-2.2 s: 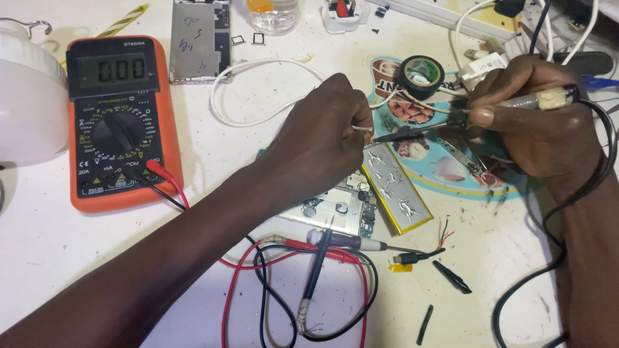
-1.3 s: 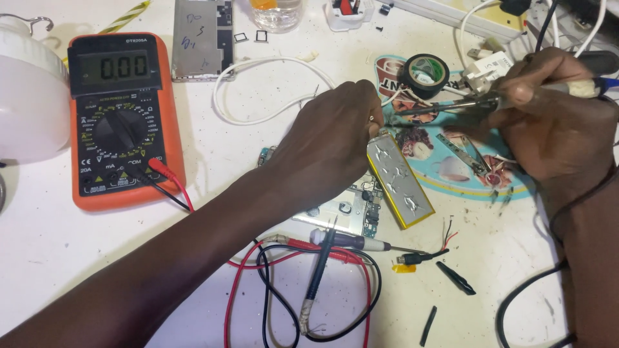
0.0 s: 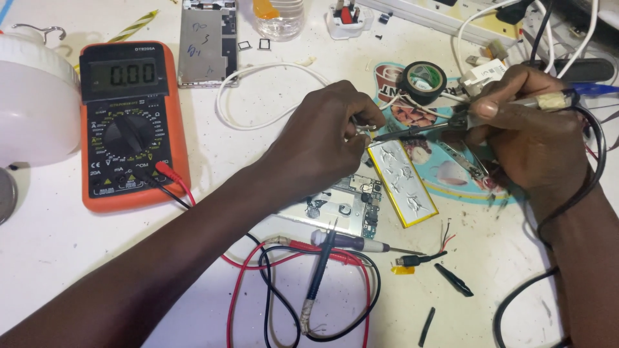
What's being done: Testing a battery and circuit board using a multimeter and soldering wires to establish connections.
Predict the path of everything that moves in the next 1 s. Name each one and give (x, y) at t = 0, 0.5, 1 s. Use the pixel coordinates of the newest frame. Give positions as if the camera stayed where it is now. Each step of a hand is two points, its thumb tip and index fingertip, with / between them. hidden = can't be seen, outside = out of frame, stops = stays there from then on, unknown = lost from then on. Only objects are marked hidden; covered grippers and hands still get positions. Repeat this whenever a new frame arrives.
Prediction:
right hand: (482, 107)/(495, 104) (479, 121)/(499, 111) (477, 126)/(497, 113)

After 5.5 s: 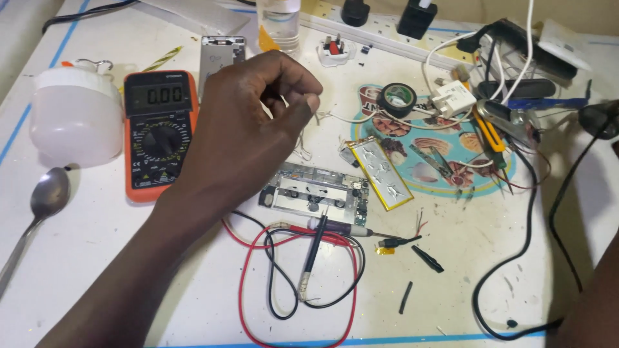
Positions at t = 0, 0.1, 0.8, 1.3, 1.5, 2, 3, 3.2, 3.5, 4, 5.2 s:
silver battery with yellow edges: (381, 173) (381, 173) (381, 173) (381, 173) (381, 173) (381, 173) (391, 169) (414, 154) (379, 202) (357, 240) (355, 244)
black multimeter probe: (312, 251) (312, 251) (284, 152) (293, 99) (291, 90) (320, 129) (382, 187) (346, 151) (292, 104) (306, 140) (312, 147)
red multimeter probe: (319, 235) (319, 235) (319, 235) (312, 239) (375, 160) (407, 155) (412, 170) (440, 148) (440, 170) (390, 201) (388, 185)
phone chassis with circuit board: (315, 193) (315, 193) (315, 193) (315, 193) (315, 193) (315, 193) (315, 193) (315, 193) (315, 193) (315, 193) (288, 199)
small screwdriver: (348, 229) (348, 229) (362, 191) (410, 230) stops
left hand: (308, 101)/(314, 103) (315, 135)/(320, 144) (318, 93)/(317, 108) (285, 69)/(310, 55) (310, 84)/(296, 53) (347, 135)/(355, 137) (380, 197)/(371, 199) (355, 164)/(336, 164) (285, 124)/(307, 125) (295, 156)/(298, 159) (293, 164)/(298, 143)

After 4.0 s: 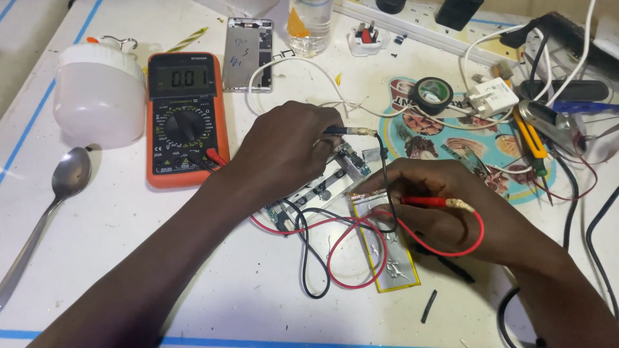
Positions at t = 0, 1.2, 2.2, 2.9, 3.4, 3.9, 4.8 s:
silver battery with yellow edges: (386, 242) (380, 245) (380, 245) (380, 245) (378, 244) (400, 217) (404, 199)
black multimeter probe: (334, 130) (338, 138) (328, 135) (324, 125) (313, 112) (351, 135) (365, 152)
red multimeter probe: (422, 201) (419, 184) (420, 185) (423, 185) (406, 213) (440, 179) (462, 157)
phone chassis with circuit board: (315, 186) (317, 190) (307, 190) (304, 180) stops
left hand: (319, 146)/(322, 150) (316, 155)/(322, 133) (311, 148)/(331, 132) (309, 134)/(332, 120) (361, 96)/(360, 132) (360, 158)/(374, 158) (396, 158)/(391, 139)
right hand: (385, 203)/(356, 197) (374, 178)/(373, 174) (371, 184)/(377, 177) (382, 188)/(374, 174) (353, 236)/(377, 212) (393, 203)/(405, 165) (421, 150)/(430, 164)

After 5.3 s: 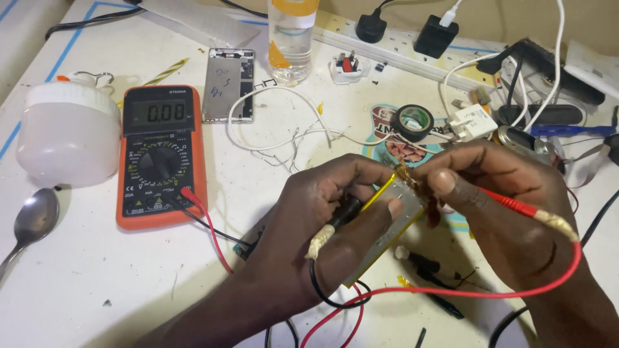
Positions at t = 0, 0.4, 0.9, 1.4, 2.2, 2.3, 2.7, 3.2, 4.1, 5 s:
silver battery with yellow edges: (385, 226) (396, 228) (383, 231) (388, 225) (374, 213) (372, 212) (393, 192) (397, 199) (389, 232) (377, 240)
black multimeter probe: (342, 215) (352, 226) (340, 215) (341, 214) (341, 252) (340, 258) (340, 276) (348, 280) (333, 216) (306, 175)
red multimeter probe: (508, 202) (484, 220) (515, 218) (521, 221) (487, 231) (485, 232) (483, 235) (476, 244) (496, 209) (444, 196)
left hand: (399, 198)/(404, 201) (404, 216)/(419, 217) (399, 201)/(394, 210) (398, 201)/(400, 214) (393, 192)/(394, 200) (388, 195)/(394, 201) (382, 196)/(389, 209) (397, 235)/(394, 237) (389, 181)/(411, 195) (325, 169)/(329, 146)
right hand: (437, 179)/(425, 176) (424, 177)/(425, 208) (441, 188)/(432, 201) (443, 194)/(428, 205) (411, 207)/(421, 200) (406, 206)/(418, 203) (409, 199)/(417, 195) (411, 200)/(415, 186) (427, 188)/(438, 174) (389, 200)/(392, 192)

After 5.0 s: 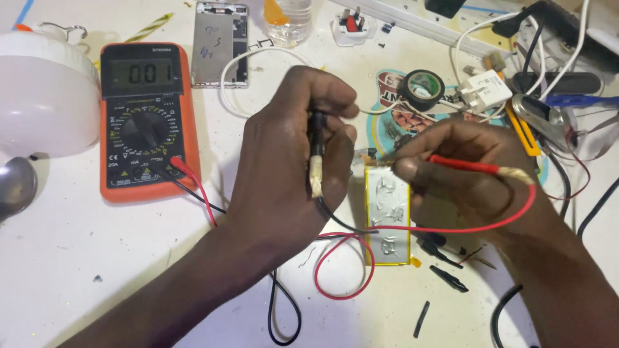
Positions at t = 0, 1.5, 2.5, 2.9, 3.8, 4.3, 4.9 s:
silver battery with yellow edges: (388, 213) (377, 228) stops
black multimeter probe: (317, 137) (348, 142) (356, 149) (354, 148) (356, 149) (355, 148) (345, 134)
red multimeter probe: (464, 165) (424, 177) (426, 180) (421, 181) stops
left hand: (339, 130)/(345, 103) (357, 164)/(346, 175) (355, 167)/(352, 175) (350, 166)/(348, 179) (350, 167)/(347, 177) (351, 168)/(348, 174) (350, 156)/(353, 167)
right hand: (404, 170)/(407, 161) (401, 184)/(419, 180) (407, 183)/(422, 185) (391, 187)/(419, 189) (389, 186)/(420, 189) (390, 188)/(419, 189) (383, 192)/(404, 185)

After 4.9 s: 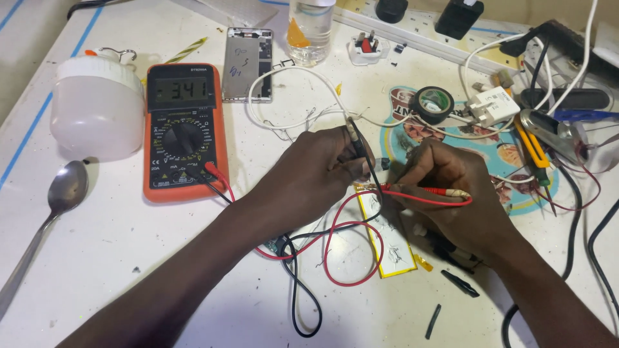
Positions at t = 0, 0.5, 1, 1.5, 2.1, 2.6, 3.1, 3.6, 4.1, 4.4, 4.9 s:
black multimeter probe: (357, 145) (365, 151) (371, 157) (369, 156) (367, 150) (370, 156) (370, 153) (373, 156) stops
red multimeter probe: (426, 190) (422, 194) (422, 194) (418, 199) (419, 211) (420, 211) (417, 207) (414, 208) stops
left hand: (362, 165)/(364, 175) (366, 172)/(378, 179) (381, 174)/(368, 180) (380, 174)/(377, 180) (377, 171)/(375, 179) (373, 172)/(356, 181) stops
right hand: (392, 198)/(411, 192) (389, 198)/(409, 197) (391, 196)/(410, 196) (389, 200)/(408, 201) (394, 226)/(402, 211) (403, 223)/(405, 206) (395, 211)/(397, 204) (394, 209)/(409, 210) (406, 208)/(412, 213) stops

